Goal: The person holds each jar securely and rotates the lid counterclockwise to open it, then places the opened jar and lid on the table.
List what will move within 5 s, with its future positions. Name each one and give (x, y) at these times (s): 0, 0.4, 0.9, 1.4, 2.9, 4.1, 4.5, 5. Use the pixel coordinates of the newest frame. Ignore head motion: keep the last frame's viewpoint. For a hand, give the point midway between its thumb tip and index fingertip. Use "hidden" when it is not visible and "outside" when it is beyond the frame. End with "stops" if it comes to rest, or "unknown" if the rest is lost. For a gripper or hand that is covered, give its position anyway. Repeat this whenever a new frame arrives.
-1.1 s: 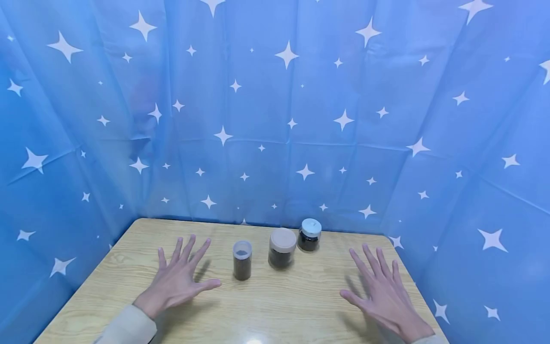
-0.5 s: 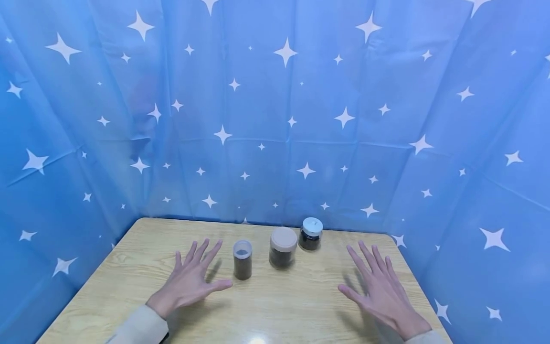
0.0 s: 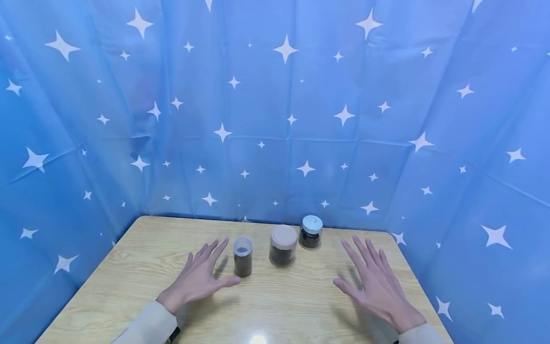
left hand: (238, 258) (244, 256) (248, 258) (251, 259) (253, 258) (256, 258) stops
right hand: (346, 260) (343, 259) (338, 259) (332, 257) (312, 252) (304, 253) (300, 254) (298, 256)

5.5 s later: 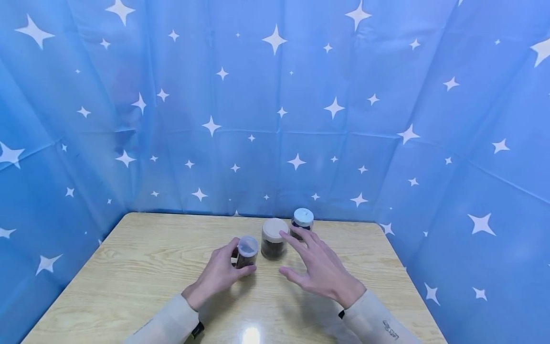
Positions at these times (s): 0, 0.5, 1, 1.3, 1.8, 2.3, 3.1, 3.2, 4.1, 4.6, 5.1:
small clear jar with dark contents: (246, 258) (255, 263) (264, 267) (266, 270) (267, 273) (270, 272) (271, 275) (270, 275) stops
small translucent jar lid: (247, 245) (257, 249) (267, 253) (270, 255) (272, 260) (274, 260) (276, 262) (276, 263) stops
left hand: (259, 259) (269, 262) (279, 265) (281, 268) (282, 269) (285, 270) (287, 272) (287, 272) (288, 274) (288, 276) (287, 281)
right hand: (287, 251) (283, 251) (278, 254) (274, 255) (267, 259) (269, 262) (271, 264) (270, 264) (270, 265) (270, 267) (269, 272)

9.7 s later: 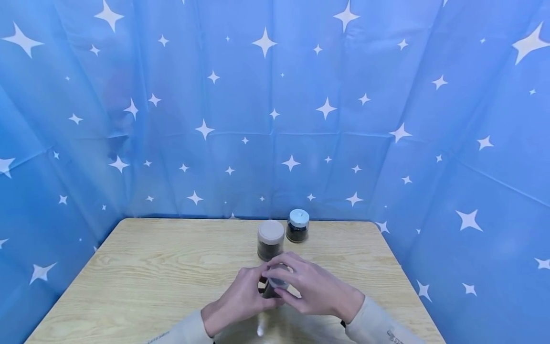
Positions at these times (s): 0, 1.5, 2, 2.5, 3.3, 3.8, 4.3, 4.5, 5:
right hand: (276, 284) (271, 274) (271, 275) (271, 276) (271, 277) (273, 282) (275, 285) (275, 285) (274, 280)

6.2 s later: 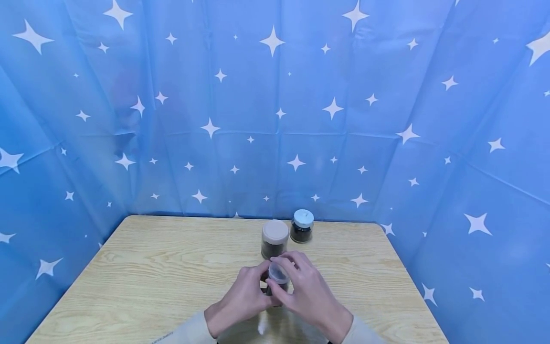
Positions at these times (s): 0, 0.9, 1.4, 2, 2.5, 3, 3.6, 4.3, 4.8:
small translucent jar lid: (278, 273) (280, 275) (280, 277) (282, 280) (282, 284) (282, 285) (283, 283) (281, 275) (280, 275)
right hand: (277, 271) (279, 275) (279, 278) (283, 284) (283, 290) (284, 293) (286, 291) (278, 275) (278, 277)

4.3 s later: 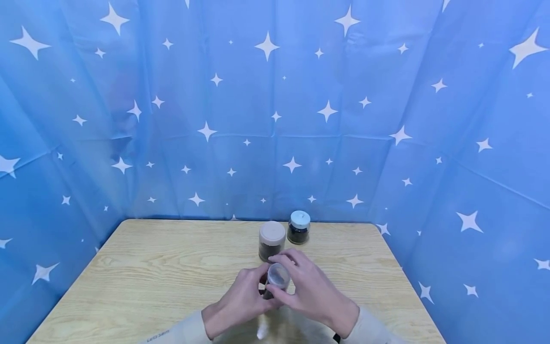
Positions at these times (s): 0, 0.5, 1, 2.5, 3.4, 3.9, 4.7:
small clear jar with dark contents: (271, 290) (270, 290) (270, 290) (271, 292) (272, 292) (272, 279) (274, 266)
small translucent jar lid: (278, 275) (277, 275) (277, 277) (278, 279) (278, 277) (277, 265) (277, 251)
left hand: (288, 288) (288, 285) (287, 285) (288, 290) (290, 287) (284, 280) (286, 267)
right hand: (275, 275) (275, 278) (275, 278) (279, 283) (278, 281) (277, 267) (275, 254)

